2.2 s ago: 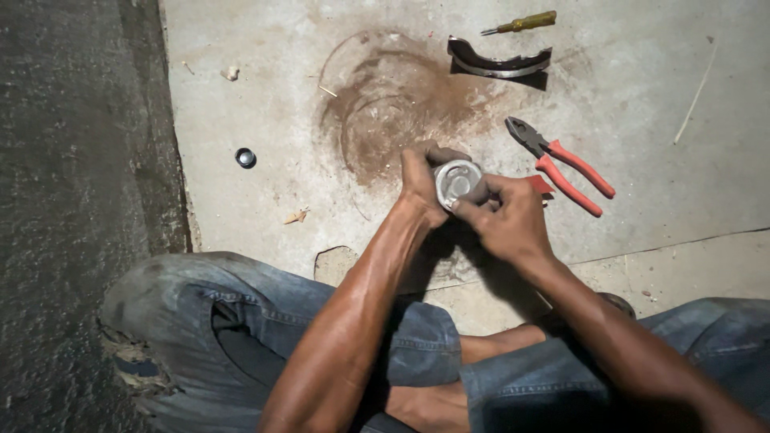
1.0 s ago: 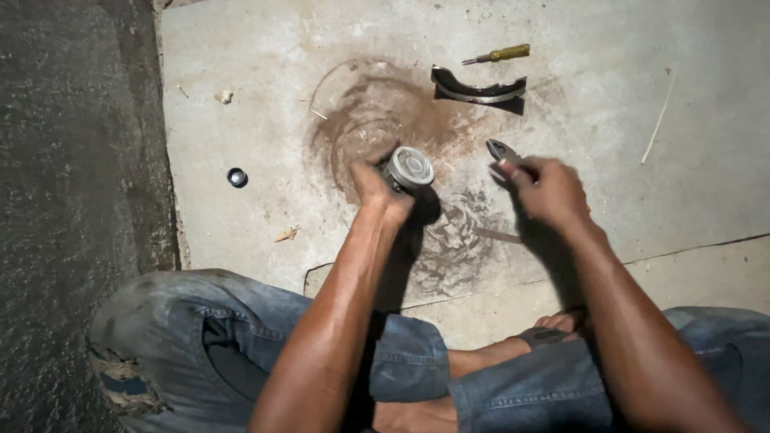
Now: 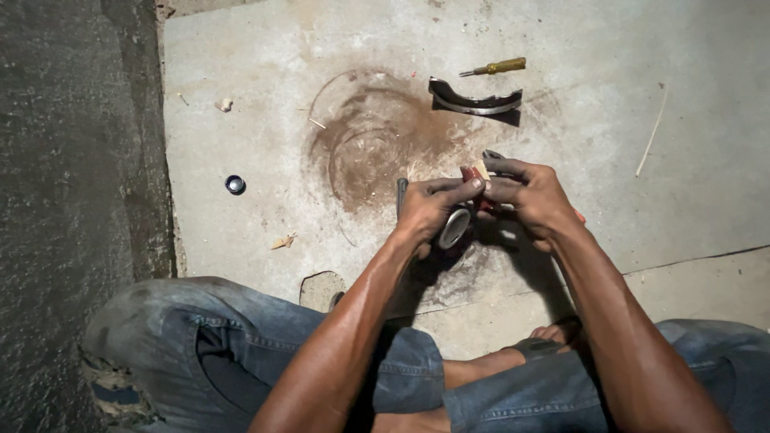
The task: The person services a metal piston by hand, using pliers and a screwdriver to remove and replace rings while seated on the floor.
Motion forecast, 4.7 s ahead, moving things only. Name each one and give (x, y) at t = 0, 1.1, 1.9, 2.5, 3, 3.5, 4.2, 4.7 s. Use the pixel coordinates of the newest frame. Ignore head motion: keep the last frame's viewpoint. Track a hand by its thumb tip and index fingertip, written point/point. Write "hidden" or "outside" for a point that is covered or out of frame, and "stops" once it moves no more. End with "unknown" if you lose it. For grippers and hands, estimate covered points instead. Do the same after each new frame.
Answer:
silver metal piston: (454, 227) (439, 232) (449, 235) (431, 197) (421, 191) (432, 195) (430, 192) (436, 198)
folded red sandpaper: (476, 180) (443, 182) (476, 188) (479, 183) (436, 209) (450, 208) (445, 218) (448, 220)
left hand: (475, 191)/(461, 188) (453, 185)/(448, 195) (467, 186)/(475, 203) (421, 160)/(436, 170) (398, 159)/(417, 162) (417, 169)/(429, 165) (408, 168)/(425, 169) (423, 181)/(435, 182)
right hand: (487, 190)/(481, 168) (464, 202)/(457, 174) (472, 209)/(479, 180) (476, 189)/(479, 176) (451, 217)/(449, 198) (472, 215)/(452, 196) (439, 191)/(455, 200) (441, 198)/(456, 205)

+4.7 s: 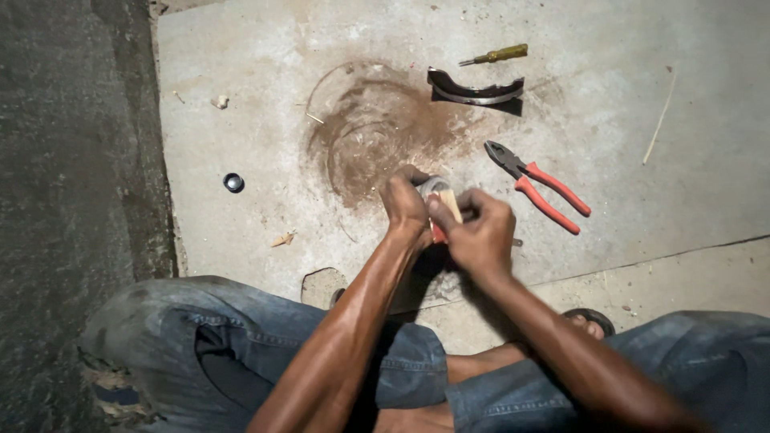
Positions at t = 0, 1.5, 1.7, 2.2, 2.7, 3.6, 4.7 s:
silver metal piston: (433, 192) (445, 209) (439, 203) (431, 208) (437, 214) (437, 212) (435, 201)
folded red sandpaper: (444, 214) (476, 173) (500, 166) (446, 209) (445, 196) (445, 238) (446, 240)
left hand: (419, 175)/(432, 176) (425, 179)/(436, 181) (424, 173)/(438, 178) (419, 163)/(431, 177) (417, 164)/(442, 177) (414, 158)/(441, 185) (404, 150)/(445, 178)
right hand: (438, 192)/(453, 199) (465, 164)/(480, 172) (490, 152)/(502, 166) (439, 195)/(456, 205) (435, 194)/(451, 206) (434, 211)/(450, 219) (436, 215)/(450, 216)

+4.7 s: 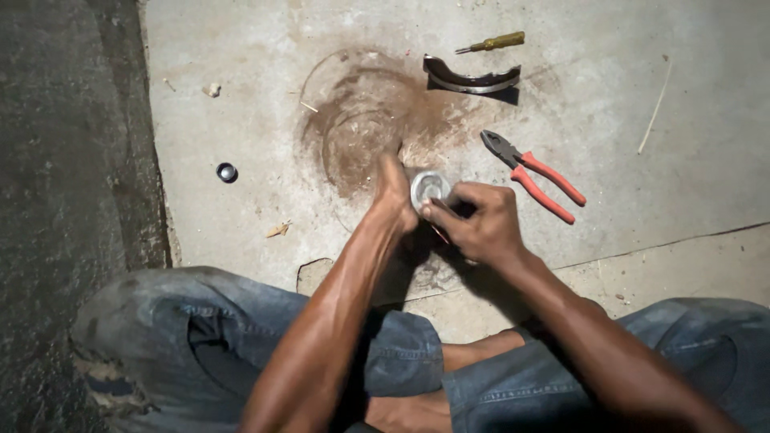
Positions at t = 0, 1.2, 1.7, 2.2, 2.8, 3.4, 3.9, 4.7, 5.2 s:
silver metal piston: (430, 192) (435, 199) (438, 196) (432, 188) (440, 192) (442, 195) (451, 198) (472, 189) (478, 196)
folded red sandpaper: (439, 230) (453, 185) (473, 177) (481, 167) (462, 182) (465, 181) (479, 177) (502, 205) (491, 221)
left hand: (398, 140)/(440, 169) (392, 144)/(427, 166) (393, 142)/(435, 167) (398, 127)/(429, 161) (432, 148)/(445, 153) (434, 166)/(441, 166) (446, 168)/(450, 171) (475, 163)/(478, 165) (480, 166)/(483, 173)
right hand: (429, 204)/(443, 206) (439, 174)/(459, 188) (467, 156)/(481, 165) (474, 151)/(481, 151) (458, 164)/(472, 171) (452, 166)/(453, 191) (467, 166)/(466, 195) (505, 190)/(500, 211) (500, 193)/(496, 223)

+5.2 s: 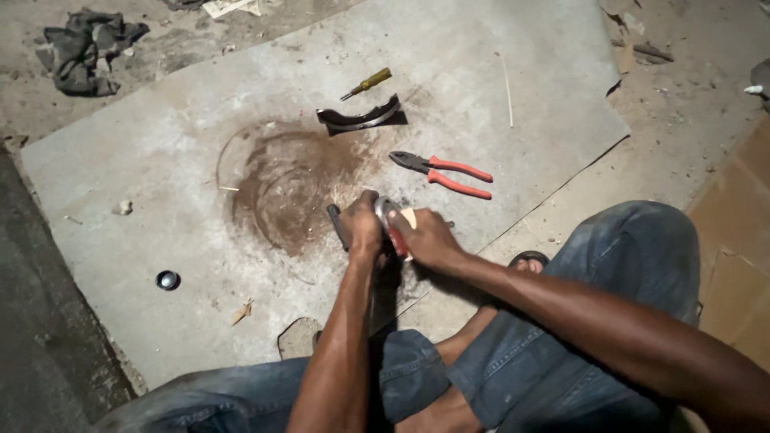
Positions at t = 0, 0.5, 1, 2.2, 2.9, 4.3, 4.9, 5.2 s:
silver metal piston: (384, 215) (382, 216) (374, 222) (369, 217) (357, 209) (362, 211) (367, 215) (371, 210)
folded red sandpaper: (401, 231) (398, 229) (388, 230) (387, 215) (406, 180) (389, 206) (404, 187) (400, 197)
left hand: (373, 192)/(379, 196) (369, 194)/(375, 197) (360, 204)/(367, 204) (350, 198)/(366, 200) (330, 189)/(356, 191) (341, 199)/(359, 187) (347, 191)/(369, 198) (357, 186)/(376, 197)
right hand: (397, 206)/(406, 230) (392, 205)/(399, 227) (377, 203)/(389, 224) (373, 193)/(391, 208) (399, 161)/(412, 189) (377, 186)/(394, 208) (387, 178)/(401, 170) (390, 187)/(382, 179)

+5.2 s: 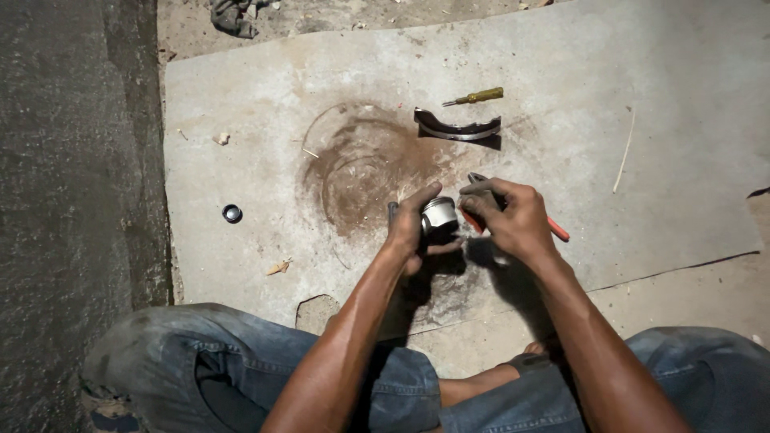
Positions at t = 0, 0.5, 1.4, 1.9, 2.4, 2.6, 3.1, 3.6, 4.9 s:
silver metal piston: (439, 216) (430, 218) (436, 215) (432, 211) (435, 211) (436, 211) (435, 206) (420, 206) (428, 209)
folded red sandpaper: (474, 216) (469, 216) (460, 215) (438, 237) (455, 225) (462, 221) (479, 214) (455, 233) (452, 235)
left hand: (436, 188)/(449, 206) (428, 194)/(440, 193) (428, 193)/(439, 200) (425, 196)/(434, 196) (420, 195)/(429, 194) (418, 192)/(430, 190) (417, 184)/(425, 195) (434, 186)/(418, 192) (423, 193)/(421, 196)
right hand: (468, 202)/(463, 191) (459, 223)/(441, 212) (472, 220)/(446, 207) (469, 218)/(444, 213) (466, 215)/(443, 214) (463, 225)/(439, 223) (474, 198)/(475, 202) (453, 207)/(463, 214) (459, 206)/(474, 208)

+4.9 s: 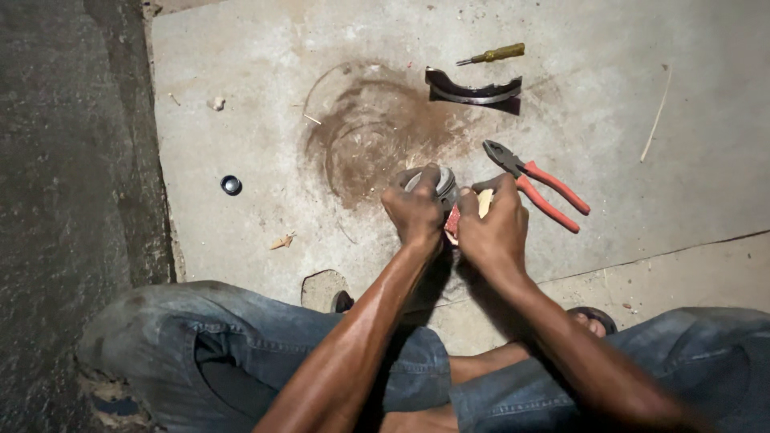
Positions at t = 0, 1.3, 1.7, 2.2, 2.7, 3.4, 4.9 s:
folded red sandpaper: (463, 215) (442, 193) (445, 209) (466, 191) (458, 202) (441, 218) (462, 213)
left hand: (433, 169)/(431, 171) (418, 172)/(435, 165) (432, 175)/(444, 175) (427, 180)/(441, 170) (430, 175)/(442, 164) (429, 173)/(446, 169) (432, 170)/(452, 166)
right hand: (472, 184)/(487, 186) (476, 204)/(456, 184) (481, 203)/(456, 185) (488, 200)/(461, 182) (483, 206)/(458, 190) (482, 197)/(455, 192) (493, 202)/(468, 188)

